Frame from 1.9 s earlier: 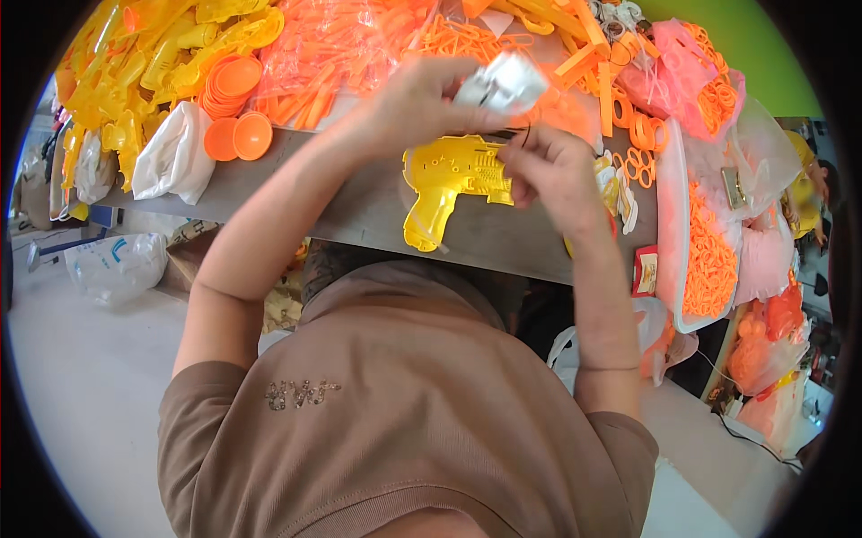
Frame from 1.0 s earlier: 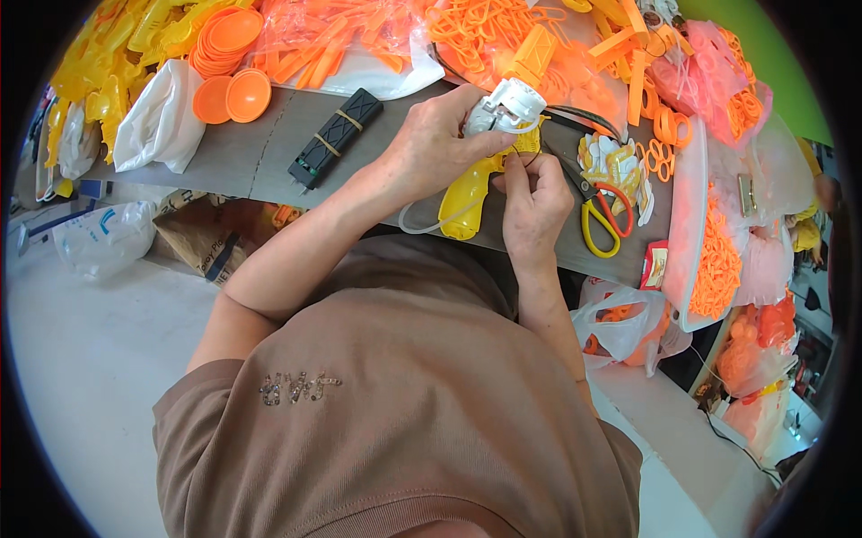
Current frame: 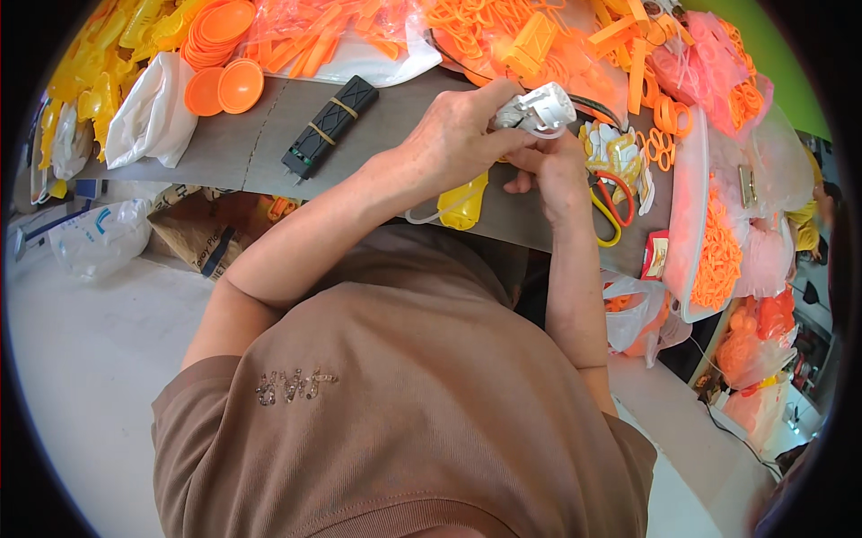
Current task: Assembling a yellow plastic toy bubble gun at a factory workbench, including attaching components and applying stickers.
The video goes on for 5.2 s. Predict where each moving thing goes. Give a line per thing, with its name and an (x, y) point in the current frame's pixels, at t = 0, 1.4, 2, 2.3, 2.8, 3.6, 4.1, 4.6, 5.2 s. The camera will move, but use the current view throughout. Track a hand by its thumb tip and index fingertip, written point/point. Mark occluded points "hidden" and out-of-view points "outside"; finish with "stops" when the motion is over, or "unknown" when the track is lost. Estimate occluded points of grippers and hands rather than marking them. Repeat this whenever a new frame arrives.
white bubble motor with clear tube: (537, 110) (551, 115) (545, 123) (542, 128) (542, 129) (521, 116) (515, 118) stops
orange battery compartment: (532, 46) (532, 46) (532, 46) hidden hidden (428, 121) (436, 111) (439, 109) (441, 138)
left hand: (529, 138)/(514, 110) (515, 236)/(536, 164) (495, 42)/(541, 51) (490, 53)/(538, 66) (477, 72)/(510, 74) (440, 138)/(452, 88) (433, 133)/(445, 106) (443, 126)/(445, 94) (449, 120)/(451, 93)
right hand: (507, 145)/(511, 125) (576, 116)/(574, 95) (582, 129)/(571, 101) (580, 131)/(568, 103) (583, 134)/(570, 103) (549, 119)/(543, 100) (542, 121)/(538, 104) stops

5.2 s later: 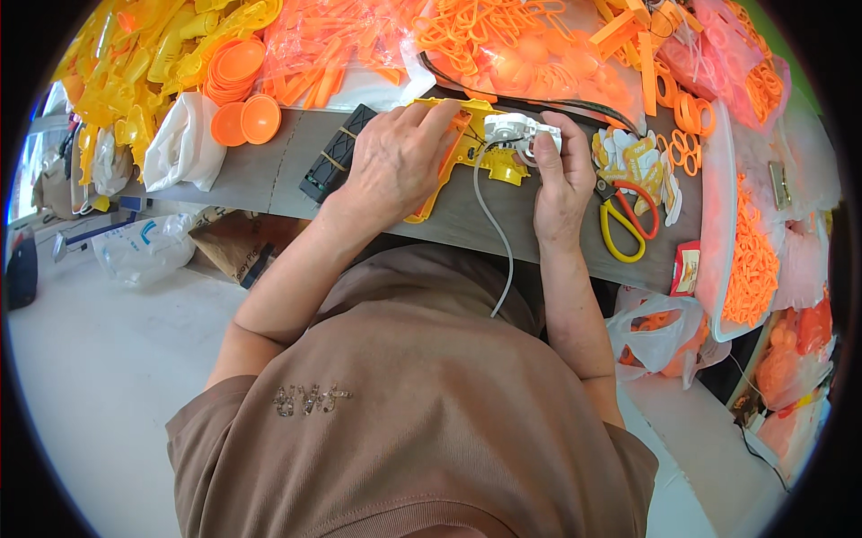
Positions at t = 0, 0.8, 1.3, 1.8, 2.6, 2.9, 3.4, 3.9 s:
yellow bubble gun shell half: (467, 145) (467, 145) (467, 145) (467, 145) (469, 177) (478, 140) (456, 124) (452, 122)
white bubble motor with clear tube: (519, 133) (508, 136) (497, 133) (501, 143) (480, 145) (467, 97) (444, 84) (444, 79)
orange battery compartment: (446, 159) (383, 214) (383, 214) (383, 214) (383, 214) (412, 175) (393, 171) (395, 169)
left hand: (454, 140)/(452, 113) (475, 149)/(469, 130) (474, 160)/(470, 155) (467, 150)/(479, 128) (446, 147)/(463, 104) (455, 133)/(450, 75) (425, 118)/(431, 68) (420, 116)/(429, 70)
right hand: (545, 133)/(543, 114) (516, 132)/(518, 118) (492, 130)/(503, 103) (487, 137)/(500, 101) (484, 197)/(493, 125) (484, 162)/(501, 67) (461, 140)/(482, 55) (459, 133)/(477, 52)

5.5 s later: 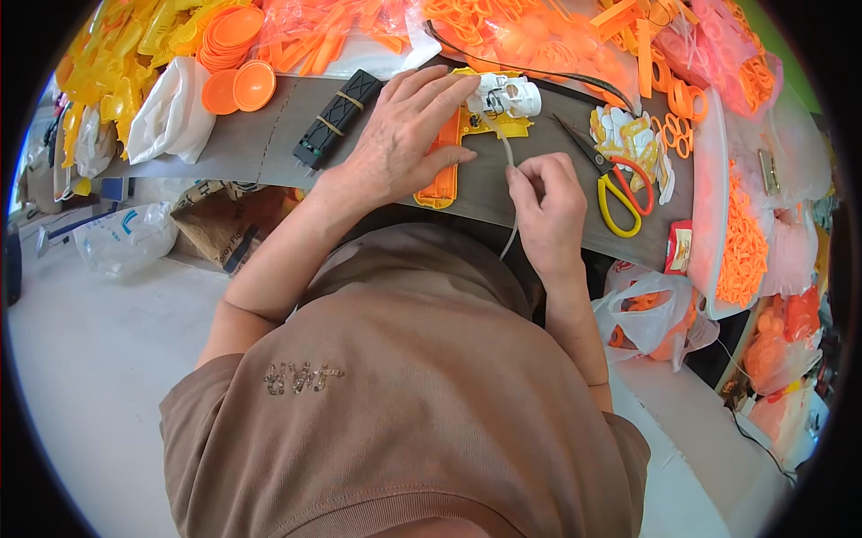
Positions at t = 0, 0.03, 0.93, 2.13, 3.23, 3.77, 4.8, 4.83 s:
yellow bubble gun shell half: (467, 122) (467, 121) (456, 102) stops
orange battery compartment: (443, 152) (443, 149) (444, 113) stops
scissors with red and yellow handles: (606, 169) (606, 169) (606, 181) (484, 281) (589, 198) (619, 180) stops
short clear tube offcut: hidden hidden hidden (454, 272) (155, 136) hidden hidden hidden
left hand: (463, 152)/(476, 82) (464, 150)/(476, 80) (485, 238)/(499, 239) (473, 244)/(489, 242) (177, 111)/(170, 110) (420, 205)/(438, 180) (522, 185)/(525, 173) (523, 184)/(524, 172)
right hand: (509, 173)/(522, 172) (507, 175)/(520, 175) (629, 213)/(633, 179) (470, 306)/(485, 260) (612, 220)/(605, 181) (469, 218)/(481, 203) (729, 162)/(735, 168) (735, 168)/(738, 171)

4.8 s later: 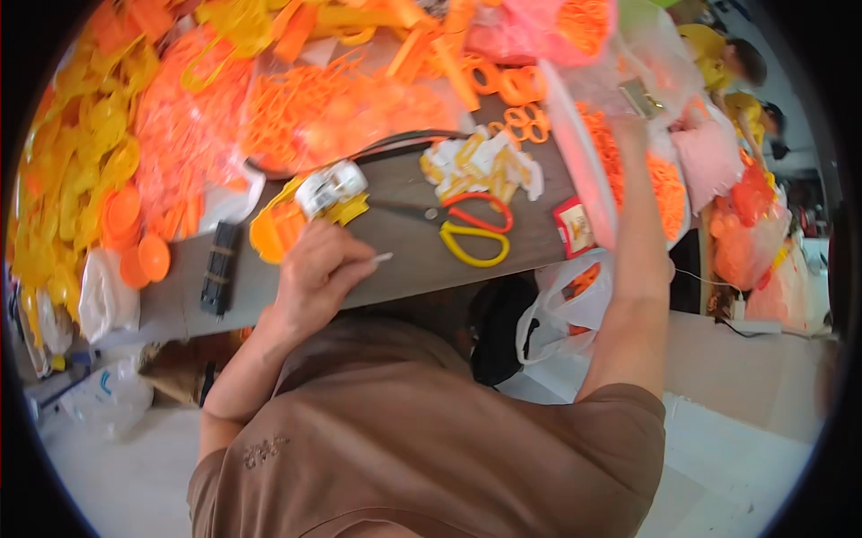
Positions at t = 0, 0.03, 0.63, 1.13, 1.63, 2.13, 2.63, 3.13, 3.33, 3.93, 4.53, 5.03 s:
yellow bubble gun shell half: (296, 214) (296, 214) (296, 214) (296, 214) (296, 214) (296, 214) (296, 214) (296, 214) (296, 214) (296, 214) (319, 235) (323, 231)
orange battery compartment: (285, 226) (285, 226) (285, 226) (285, 226) (285, 226) (285, 226) (285, 226) (285, 226) (285, 226) (285, 226) (293, 288) (286, 293)
translucent round bottle connector cap: hidden hidden (390, 228) (382, 229) (372, 239) (356, 248) (348, 260) (355, 240) (343, 217) (345, 227) (342, 222) (340, 219)
left hand: (372, 263)/(367, 254) (371, 262)/(366, 254) (352, 259)/(347, 256) (345, 260)/(342, 256) (341, 252)/(341, 250) (337, 255)/(341, 247) (356, 283)/(343, 234) (354, 251)/(351, 227) (341, 233)/(334, 204) (338, 239)/(343, 212) (332, 230)/(348, 210) (328, 227)/(344, 205)
right hand: (597, 110)/(606, 111) (604, 112)/(609, 112) (404, 229)/(378, 205) (389, 233)/(364, 199) (364, 260)/(356, 212) (353, 264)/(350, 222) (370, 269)/(363, 247) (399, 252)/(399, 248) (418, 241)/(413, 241) (361, 222)/(362, 217) (370, 228)/(366, 199) (362, 242)/(350, 214)

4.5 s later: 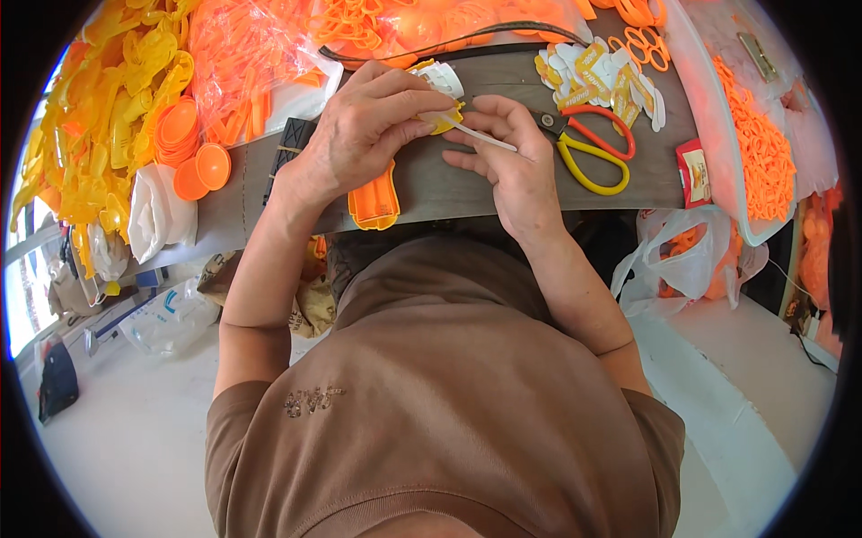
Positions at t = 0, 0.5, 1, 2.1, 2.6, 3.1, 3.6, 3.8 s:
yellow bubble gun shell half: (411, 132) (416, 129) (413, 134) (389, 142) (399, 136) (395, 137) (397, 129) (397, 129)
white bubble motor with clear tube: (439, 81) (435, 79) (434, 82) hidden hidden hidden (434, 99) (434, 99)
orange battery compartment: (373, 192) (365, 198) (376, 208) (379, 175) (386, 166) (387, 165) (381, 155) (381, 155)
translucent round bottle connector cap: (439, 120) (438, 118) (443, 124) hidden hidden hidden (457, 129) (457, 129)
left hand: (428, 125)/(449, 102) (422, 122)/(444, 96) (431, 133)/(452, 111) (400, 174)/(373, 111) (397, 171)/(377, 106) (398, 172)/(381, 106) (396, 172)/(375, 103) (394, 172)/(367, 98)
right hand: (474, 129)/(470, 98) (464, 144)/(450, 111) (472, 136)/(452, 109) (401, 104)/(408, 91) (412, 116)/(416, 107) (407, 118)/(409, 108) (530, 30)/(521, 10) (718, 48)/(714, 41)

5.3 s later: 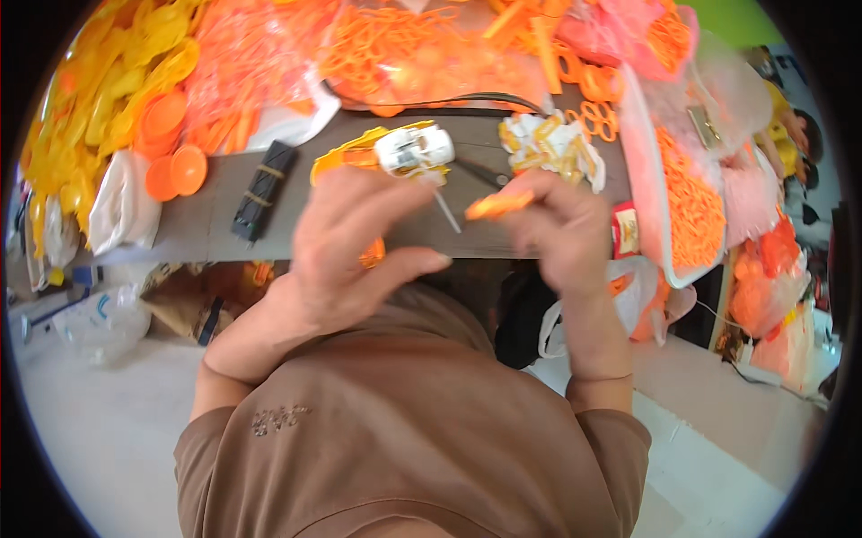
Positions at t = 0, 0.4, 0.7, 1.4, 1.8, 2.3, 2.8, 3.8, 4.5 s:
yellow bubble gun shell half: (366, 156) (366, 156) (366, 156) (366, 156) (366, 156) (366, 156) (366, 156) (376, 178) (380, 171)
orange battery compartment: (361, 168) (361, 168) (361, 168) (361, 168) (361, 168) (361, 168) (361, 168) (368, 197) (380, 183)
orange ring trigger: (498, 206) (402, 260) (387, 256) (383, 205) (391, 208) (390, 200) (390, 200) (394, 198) (406, 190)
black battery pack with rubber bands: (264, 191) (264, 191) (264, 191) (264, 191) (264, 191) (266, 187) (251, 139) (315, 113) (302, 118)
left hand: (422, 249)/(421, 196) (395, 275)/(385, 258) (372, 257)/(371, 228) (375, 231)/(385, 182) (384, 226)/(394, 190) (274, 212)/(246, 177) (273, 149)/(282, 125) (344, 147)/(332, 111) (317, 145)/(301, 105)
right hand: (511, 206)/(507, 193) (412, 271)/(409, 260) (412, 267)/(403, 263) (394, 219)/(407, 212) (405, 220)/(413, 214) (386, 268)/(377, 217) (377, 272)/(362, 229) (361, 268)/(355, 229) (362, 266)/(352, 232)

